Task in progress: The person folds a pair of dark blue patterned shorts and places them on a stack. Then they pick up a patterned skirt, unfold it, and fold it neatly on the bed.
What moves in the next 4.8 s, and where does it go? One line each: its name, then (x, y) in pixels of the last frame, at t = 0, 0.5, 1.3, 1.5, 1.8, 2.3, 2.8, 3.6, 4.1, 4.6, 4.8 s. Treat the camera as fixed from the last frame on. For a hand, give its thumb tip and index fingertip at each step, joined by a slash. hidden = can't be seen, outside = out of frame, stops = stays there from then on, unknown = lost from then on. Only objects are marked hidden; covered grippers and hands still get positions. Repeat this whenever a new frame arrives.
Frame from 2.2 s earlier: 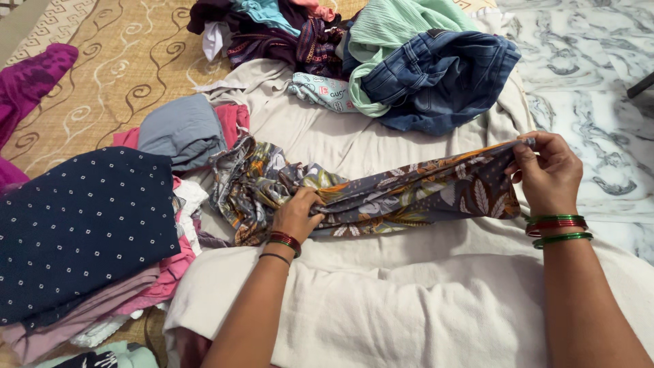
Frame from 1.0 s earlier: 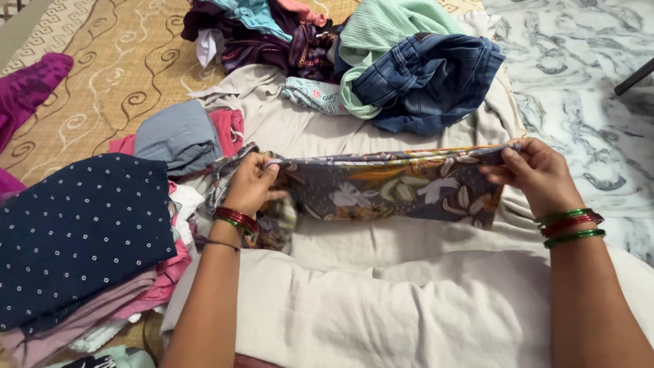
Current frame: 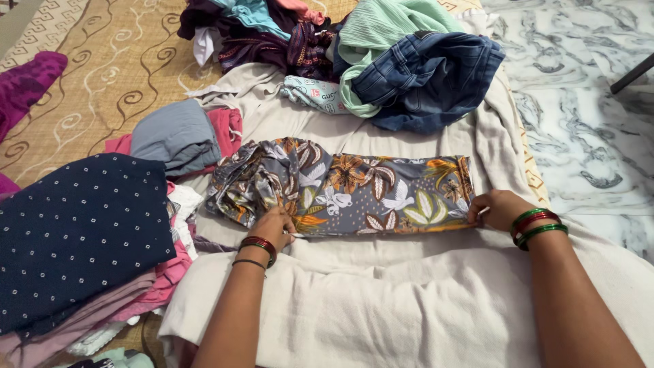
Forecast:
grey floral patterned garment: (335, 192) (339, 196) (341, 199) (340, 199) (345, 198) (347, 198) (338, 192) (299, 190) (300, 190) (330, 186) (352, 185)
left hand: (292, 240)/(292, 233) (320, 188)/(320, 184) (314, 170)/(310, 159) (306, 172)/(297, 161) (339, 165)/(336, 159) (343, 174)/(325, 154) (338, 199)/(314, 175) (316, 201)/(320, 200) (322, 203)/(322, 200) (329, 200)/(333, 198) (325, 199)/(329, 200)
right hand: (482, 218)/(471, 218) (468, 175)/(479, 162) (461, 160)/(465, 159) (464, 156)/(470, 156) (459, 154)/(474, 153) (455, 164)/(475, 178) (434, 181)/(441, 176) (344, 189)/(358, 170) (375, 185)/(395, 185) (431, 174)/(437, 174) (465, 165)/(473, 165)

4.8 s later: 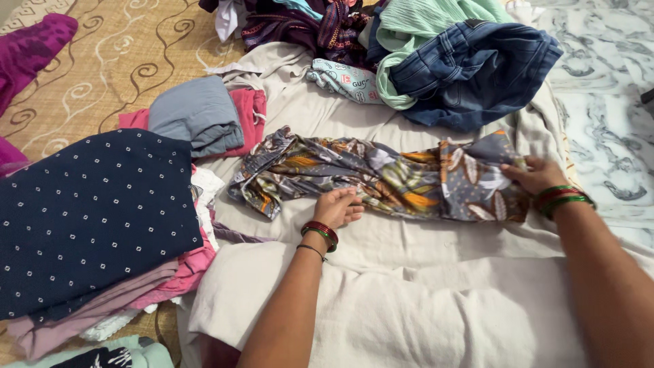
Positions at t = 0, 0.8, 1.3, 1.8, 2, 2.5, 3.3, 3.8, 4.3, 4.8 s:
grey floral patterned garment: (378, 179) (395, 180) (391, 182) (402, 176) (405, 179) (405, 178) (375, 167) (375, 179) stops
left hand: (354, 191)/(357, 193) (327, 190)/(327, 193) (281, 180)/(255, 185) (281, 178)/(252, 173) (283, 178)/(270, 174) (276, 177)/(259, 170) (246, 75)/(255, 83) (222, 157)/(204, 145) (227, 174)/(204, 162) (345, 244)/(351, 213)
right hand: (504, 168)/(511, 168) (529, 186)/(541, 177) (502, 169)/(513, 162) (363, 195)/(367, 188) (348, 187)/(351, 195) (358, 187)/(360, 193) (402, 155)/(403, 166) (346, 227)/(344, 224) (398, 232)/(398, 220) (433, 217)/(428, 205)

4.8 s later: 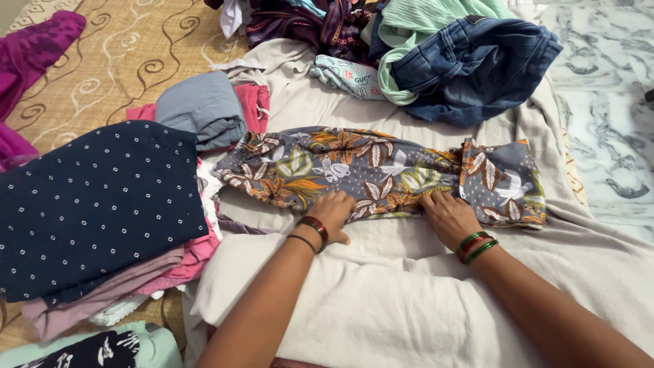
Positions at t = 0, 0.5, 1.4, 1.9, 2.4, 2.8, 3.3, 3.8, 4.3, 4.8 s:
grey floral patterned garment: (378, 176) (382, 184) (379, 188) (383, 185) (391, 187) (379, 189) (352, 184) (348, 182) (347, 184) (351, 190)
left hand: (345, 238)/(351, 207) (342, 229)/(353, 231) (343, 240)/(353, 226) (344, 225)/(353, 219) (374, 236)/(363, 235) (352, 180)/(356, 189) (352, 180)/(355, 190) (354, 182)/(356, 191) (411, 204)/(405, 194) (468, 242)/(473, 226)
right hand: (433, 212)/(427, 199) (438, 238)/(424, 222) (515, 187)/(532, 174) (523, 186)/(537, 190) (534, 185)/(547, 192) (499, 166)/(503, 162) (412, 181)/(422, 171) (391, 212)/(385, 201) (477, 161)/(472, 150) (470, 161)/(460, 147)

